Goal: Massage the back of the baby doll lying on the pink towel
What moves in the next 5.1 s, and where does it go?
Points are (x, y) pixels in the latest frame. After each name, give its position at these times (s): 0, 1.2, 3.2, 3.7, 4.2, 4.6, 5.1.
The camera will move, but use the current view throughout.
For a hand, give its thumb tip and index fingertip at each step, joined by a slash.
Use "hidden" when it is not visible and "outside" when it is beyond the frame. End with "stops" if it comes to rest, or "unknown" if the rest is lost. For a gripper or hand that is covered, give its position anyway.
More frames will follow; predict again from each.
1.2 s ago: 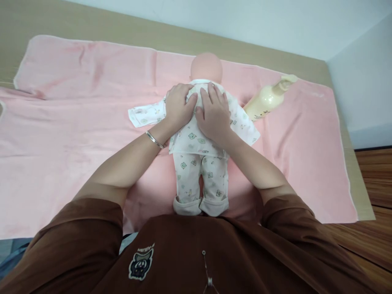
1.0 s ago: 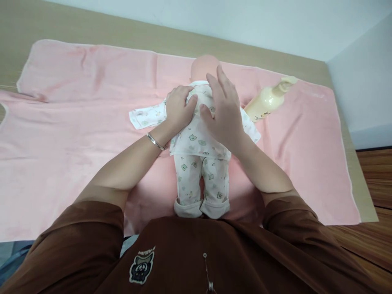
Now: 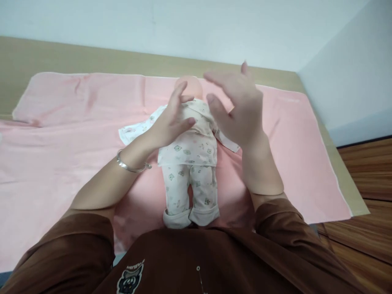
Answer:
left hand: (200, 116)/(194, 87) (185, 75)/(221, 85) unknown
right hand: (213, 93)/(200, 81) (234, 70)/(236, 93) unknown

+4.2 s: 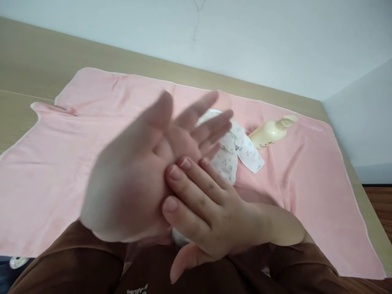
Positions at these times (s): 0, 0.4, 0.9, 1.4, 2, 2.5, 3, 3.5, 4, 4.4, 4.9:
baby doll in white patterned pajamas: (224, 157) (224, 157) (207, 165) (208, 164) (207, 162) stops
left hand: (183, 96)/(245, 104) (203, 96)/(213, 92) (206, 120)/(211, 117) (206, 122)/(206, 116) (204, 122)/(207, 116) (205, 122)/(208, 116) (206, 121)/(206, 113) (210, 129)/(212, 131) (214, 129)/(211, 123) (208, 120)/(208, 120) (208, 126)/(212, 128)
right hand: (161, 284)/(154, 201) (217, 137)/(203, 127) (214, 131)/(209, 118) (210, 140)/(218, 124) (209, 140)/(216, 123) (214, 135)/(226, 120) (212, 132)/(212, 115) (217, 130)/(225, 119) (221, 125)/(224, 120) (220, 131)/(224, 133) (220, 128)/(224, 131)

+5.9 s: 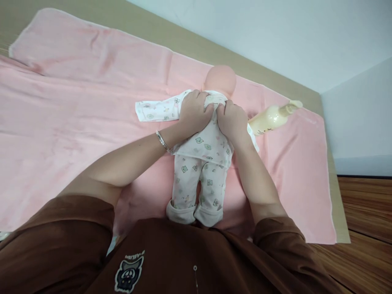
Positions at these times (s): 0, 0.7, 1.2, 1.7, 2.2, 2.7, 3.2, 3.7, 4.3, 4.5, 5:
left hand: (209, 104)/(208, 97) (212, 107)/(212, 109) (214, 107)/(211, 107) (210, 105)/(208, 105) (207, 102)/(207, 107) (211, 111)/(212, 115) (211, 104)/(210, 99) (212, 105)/(208, 97) (211, 108)/(209, 105) (212, 111)/(213, 101) (213, 114)/(211, 102)
right hand: (222, 104)/(223, 109) (223, 105)/(224, 109) (221, 106)/(224, 106) (219, 116)/(220, 116) (215, 120)/(223, 102) (222, 104)/(223, 106) (219, 110)/(221, 107) (218, 107)/(225, 103) (219, 107)/(223, 106) (220, 108)/(223, 107) (224, 106)/(221, 110)

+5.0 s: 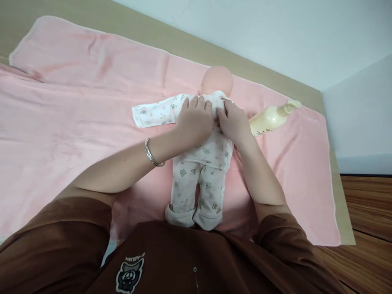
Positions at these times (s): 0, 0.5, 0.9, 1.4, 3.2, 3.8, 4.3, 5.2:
left hand: (210, 115)/(208, 103) (208, 108)/(211, 107) (209, 112)/(212, 115) (209, 107)/(205, 103) (206, 104)/(205, 106) (205, 104)/(205, 110) (207, 111)/(208, 117) (207, 104)/(204, 104)
right hand: (221, 107)/(218, 110) (216, 118)/(217, 109) (218, 115)/(222, 101) (222, 105)/(221, 110) (214, 115)/(218, 104) (215, 108)/(221, 105) (217, 109)/(225, 100) (215, 112)/(217, 109)

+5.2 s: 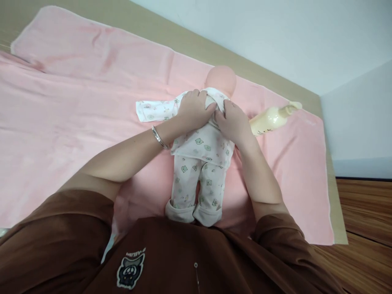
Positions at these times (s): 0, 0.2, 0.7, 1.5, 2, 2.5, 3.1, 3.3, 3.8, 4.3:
left hand: (210, 103)/(207, 103) (211, 103)/(207, 103) (210, 102)/(206, 100) (206, 99)/(208, 99) (205, 101)/(206, 98) (207, 97)/(208, 100) (205, 101)/(207, 100) (211, 113)/(218, 108) (283, 122)/(286, 123) (292, 76)/(308, 91)
right hand: (218, 111)/(220, 108) (219, 104)/(224, 107) (219, 104)/(225, 106) (215, 114)/(213, 93) (214, 116)/(213, 95) (211, 117)/(210, 93) (211, 122)/(208, 102) (250, 99)/(248, 77) (316, 81)/(316, 64) (282, 77)/(265, 88)

